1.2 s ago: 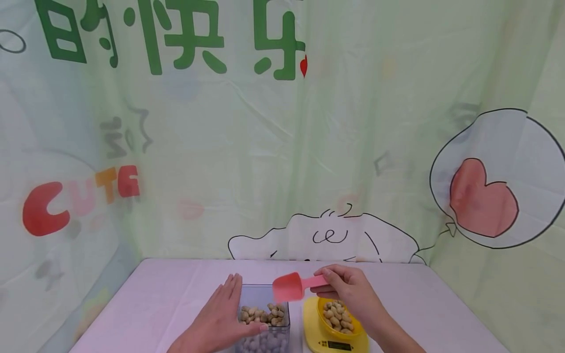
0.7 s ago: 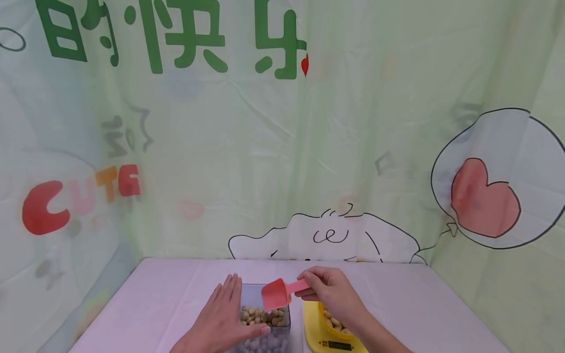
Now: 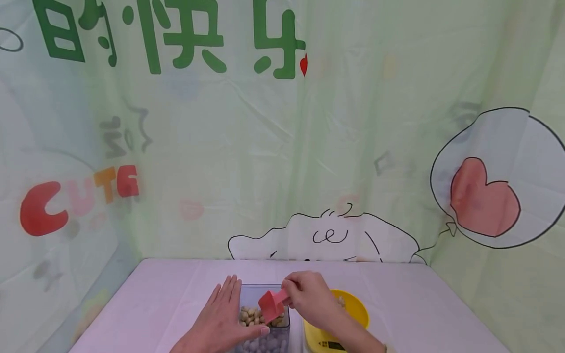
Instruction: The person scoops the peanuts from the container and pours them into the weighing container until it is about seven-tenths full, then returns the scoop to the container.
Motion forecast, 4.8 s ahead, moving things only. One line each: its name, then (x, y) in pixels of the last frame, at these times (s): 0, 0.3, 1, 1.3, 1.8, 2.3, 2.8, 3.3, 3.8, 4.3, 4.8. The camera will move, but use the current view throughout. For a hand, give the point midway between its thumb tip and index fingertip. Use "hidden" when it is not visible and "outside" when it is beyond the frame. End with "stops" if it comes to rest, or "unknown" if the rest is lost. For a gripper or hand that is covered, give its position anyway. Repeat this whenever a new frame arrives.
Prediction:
pink plastic scoop: (274, 304) (267, 309) (263, 313) (260, 315) (261, 315) (258, 316) (258, 312) (264, 307) (270, 301) (284, 287) (304, 281)
scoopful of peanuts: hidden hidden hidden hidden hidden hidden (250, 320) (251, 317) (256, 310) (270, 295) (288, 288)
right hand: (293, 288) (286, 291) (284, 296) (282, 299) (283, 300) (281, 301) (283, 296) (297, 287) (310, 282) (327, 270) (345, 269)

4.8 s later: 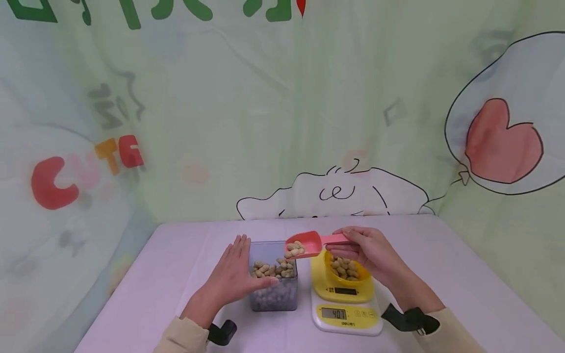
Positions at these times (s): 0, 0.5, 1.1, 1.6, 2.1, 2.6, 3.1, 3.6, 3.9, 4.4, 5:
pink plastic scoop: (310, 243) (326, 240) (343, 238) (360, 240) (372, 246) (374, 246) (376, 250) (378, 252) (375, 250) (367, 245) (350, 242)
scoopful of peanuts: (295, 249) (311, 244) (328, 242) (345, 242) (357, 249) (360, 251) (350, 261) hidden hidden hidden hidden
right hand: (351, 230) (368, 227) (387, 226) (405, 227) (411, 232) (414, 232) (412, 235) (416, 237) (414, 235) (408, 230) (392, 226)

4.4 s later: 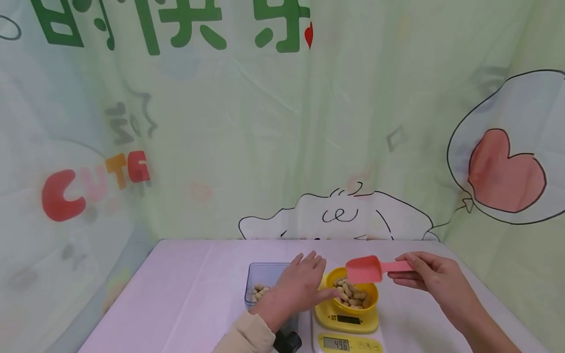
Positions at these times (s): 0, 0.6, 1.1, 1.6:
pink plastic scoop: (370, 269) (353, 265) (332, 261) (309, 264)
left hand: (345, 277) (315, 265) (295, 264) (282, 274)
right hand: (412, 255) (396, 250) (376, 244) (350, 249)

